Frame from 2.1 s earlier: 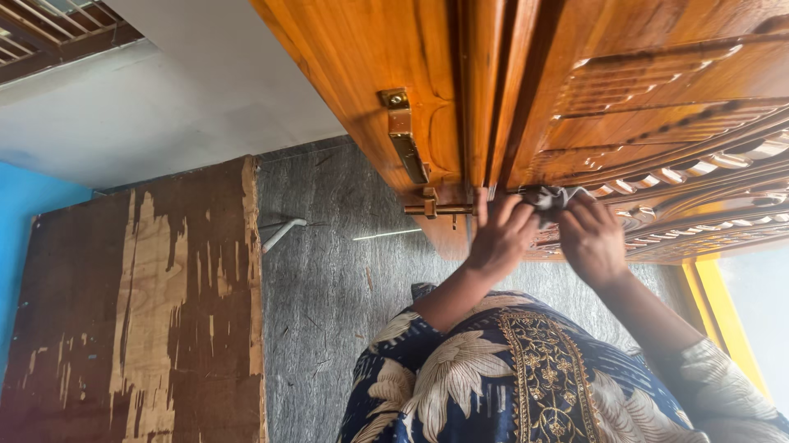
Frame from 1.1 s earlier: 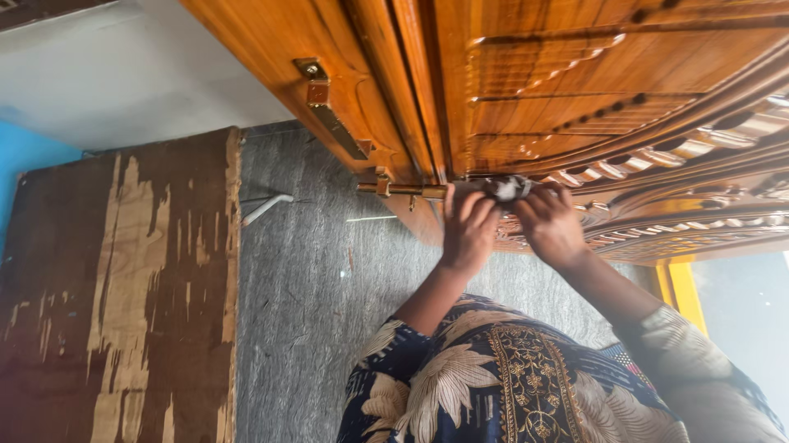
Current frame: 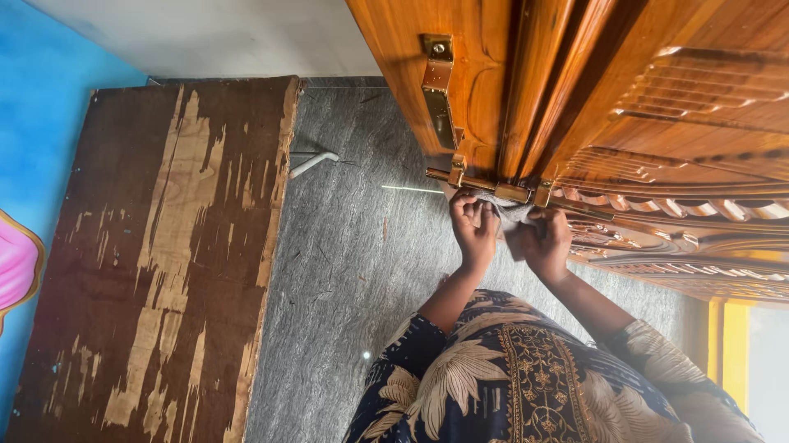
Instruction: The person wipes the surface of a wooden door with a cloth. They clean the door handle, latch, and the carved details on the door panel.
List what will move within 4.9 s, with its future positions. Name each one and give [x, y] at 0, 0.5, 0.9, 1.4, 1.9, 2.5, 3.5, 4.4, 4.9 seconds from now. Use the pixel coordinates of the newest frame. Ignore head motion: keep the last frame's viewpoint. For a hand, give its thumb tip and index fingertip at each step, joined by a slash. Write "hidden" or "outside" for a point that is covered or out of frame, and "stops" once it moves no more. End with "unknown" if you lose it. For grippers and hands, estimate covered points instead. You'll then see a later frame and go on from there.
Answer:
grey cleaning cloth: [512, 221] [506, 230] [498, 256] [486, 233] [488, 223] [485, 232] [488, 237] [468, 196] [479, 204]
left hand: [488, 204]/[477, 197] [504, 218]/[498, 207] [492, 240]/[491, 232] [455, 219]/[492, 208] [445, 221]/[493, 213] [440, 224]/[490, 213] [443, 223]/[492, 211] [463, 205]/[447, 187] [470, 208]/[466, 197]
right hand: [532, 224]/[537, 215] [514, 231]/[528, 221] [504, 257]/[514, 244] [503, 232]/[489, 216] [504, 213]/[489, 198] [503, 235]/[492, 223] [507, 241]/[499, 228] [486, 229]/[490, 199] [489, 212]/[492, 198]

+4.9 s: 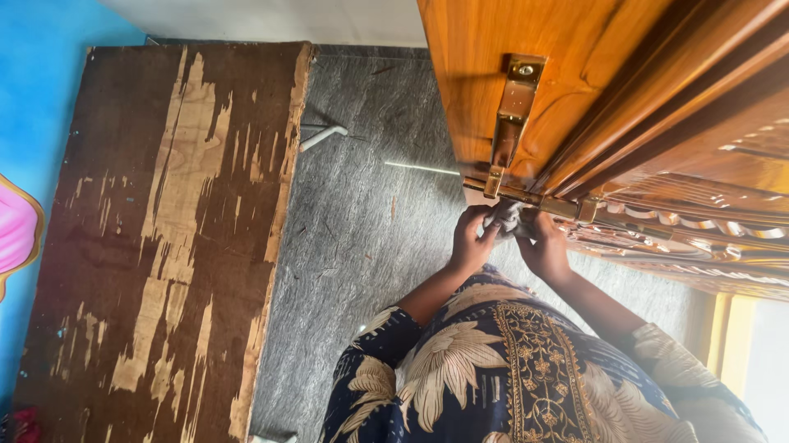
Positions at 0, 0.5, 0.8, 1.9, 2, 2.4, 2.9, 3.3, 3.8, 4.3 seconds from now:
grey cleaning cloth: [508, 218] [509, 228] [507, 228] [505, 217] [507, 227] [611, 212] [752, 250] [631, 211] outside [670, 182]
left hand: [498, 220]/[494, 209] [496, 218]/[492, 211] [493, 204]/[496, 198] [488, 202]/[489, 192] [494, 214]/[491, 211] [562, 209]/[568, 205] [699, 251]/[711, 245] [616, 227]/[615, 222] outside [617, 198]/[634, 191]
right hand: [518, 227]/[523, 213] [518, 233]/[512, 219] [523, 230]/[520, 205] [518, 231]/[517, 209] [516, 237]/[511, 233] [635, 236]/[635, 221] [766, 268]/[769, 257] [622, 224]/[627, 211] outside [646, 208]/[677, 186]

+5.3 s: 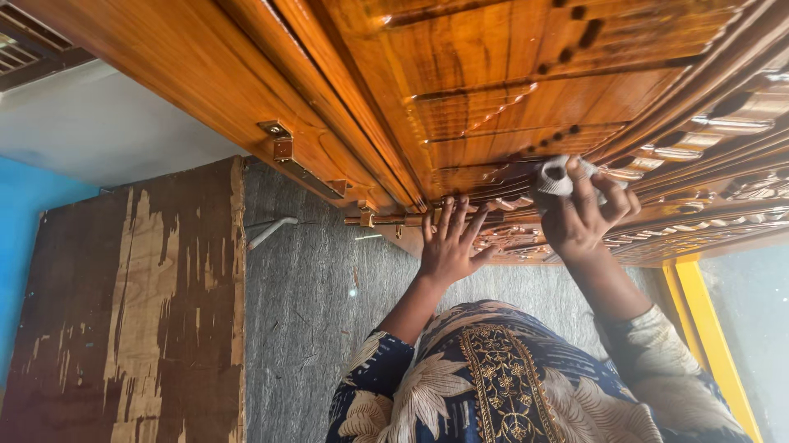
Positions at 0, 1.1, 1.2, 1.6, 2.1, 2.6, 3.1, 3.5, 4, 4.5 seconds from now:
grey cleaning cloth: [561, 178] [556, 186] [545, 191] [553, 190] [561, 199] [561, 214] [547, 219] [508, 219] [507, 229] [488, 230]
left hand: [496, 247]/[484, 207] [484, 236]/[480, 208] [483, 234]/[479, 207] [478, 231]/[475, 205] [504, 263]/[505, 236] [502, 252]/[491, 223] [497, 246]/[493, 229] [480, 247]/[470, 226] [515, 253]/[504, 232] [502, 229]/[497, 228]
right hand: [533, 186]/[545, 178] [543, 190]/[557, 187] [524, 202]/[535, 198] [544, 199]/[550, 198] [563, 208]/[553, 203] [531, 219]/[523, 213] [510, 229]/[502, 220] [518, 234]/[497, 224] [507, 249]/[495, 231] [508, 242]/[500, 229]

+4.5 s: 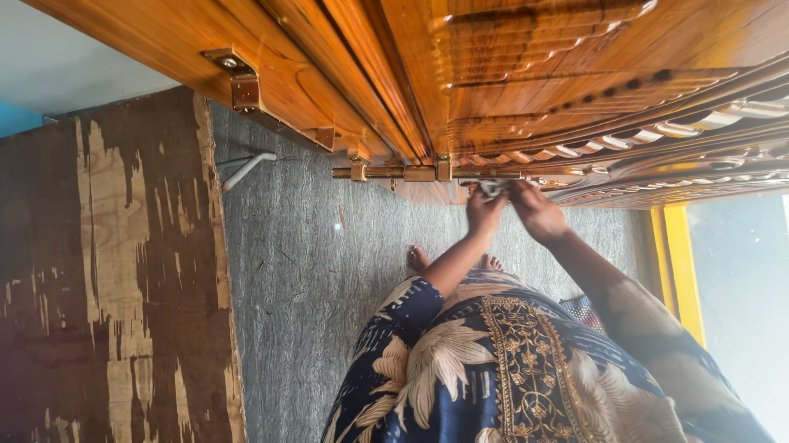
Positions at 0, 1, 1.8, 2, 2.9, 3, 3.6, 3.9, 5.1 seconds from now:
grey cleaning cloth: [493, 188] [579, 172] [706, 108] [633, 125] [708, 119] [668, 145] [733, 123] [696, 110] [686, 126]
left hand: [508, 188]/[503, 186] [566, 191]/[561, 192] [607, 131]/[611, 136] [573, 136]/[579, 131] [614, 159]/[613, 158] [615, 167]/[611, 163] [629, 157]/[616, 159] [656, 183]/[640, 174] [653, 205]/[643, 146]
right hand: [513, 202]/[507, 188] [583, 184]/[592, 184] [648, 131]/[671, 109] [605, 143]/[619, 123] [623, 148]/[659, 109] [610, 167]/[649, 125] [705, 140]/[722, 109] [608, 159]/[618, 121] [624, 166]/[684, 117]

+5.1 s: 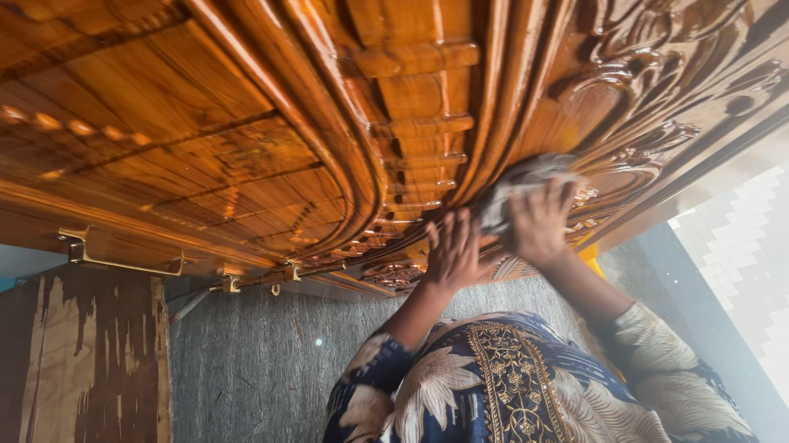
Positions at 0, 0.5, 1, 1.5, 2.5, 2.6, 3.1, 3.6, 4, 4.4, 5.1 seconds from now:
grey cleaning cloth: [520, 187] [508, 161] [475, 127] [438, 166] [482, 171] [470, 182] [508, 142] [495, 144] [488, 180] [536, 172] [589, 170]
left hand: [510, 258]/[473, 215] [530, 270]/[492, 205] [479, 248]/[435, 182] [467, 257]/[425, 198] [500, 249]/[481, 190] [479, 255]/[454, 203] [507, 231]/[492, 168] [507, 214]/[487, 150] [498, 242]/[481, 193] [542, 240]/[529, 179] [579, 250]/[582, 188]
right hand: [492, 226]/[512, 182] [479, 192]/[499, 149] [458, 181]/[465, 140] [422, 216]/[415, 176] [454, 208]/[463, 163] [455, 222]/[465, 181] [479, 188]/[504, 153] [485, 177]/[510, 135] [475, 210]/[495, 179] [518, 192]/[555, 160] [564, 182]/[594, 149]

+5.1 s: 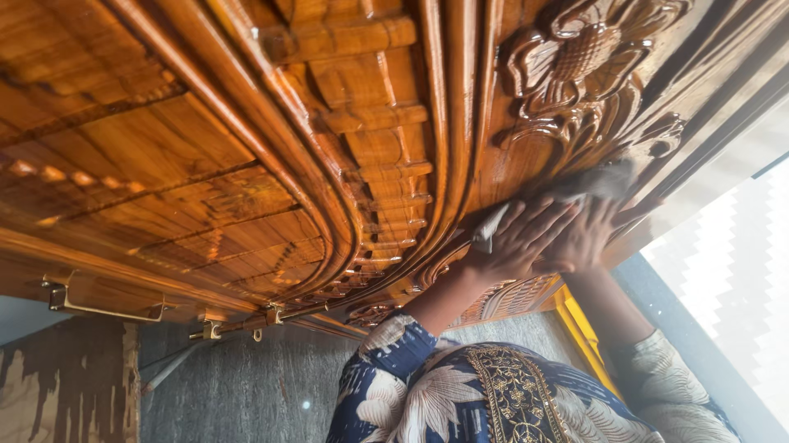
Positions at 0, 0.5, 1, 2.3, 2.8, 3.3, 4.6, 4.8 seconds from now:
grey cleaning cloth: [573, 193] [598, 166] [614, 164] [645, 123] [616, 178] [553, 229] [532, 243] [551, 223]
left hand: [570, 270]/[569, 210] [584, 253]/[582, 193] [596, 242]/[598, 189] [618, 207]/[618, 153] [593, 233]/[594, 185] [542, 254]/[540, 216] [506, 271]/[502, 246] [525, 255]/[514, 232]
right hand: [551, 205]/[576, 174] [568, 184]/[615, 163] [580, 188]/[598, 157] [615, 151]/[664, 125] [579, 189]/[588, 171] [537, 241]/[542, 220] [524, 257]/[524, 234] [529, 234]/[540, 210]

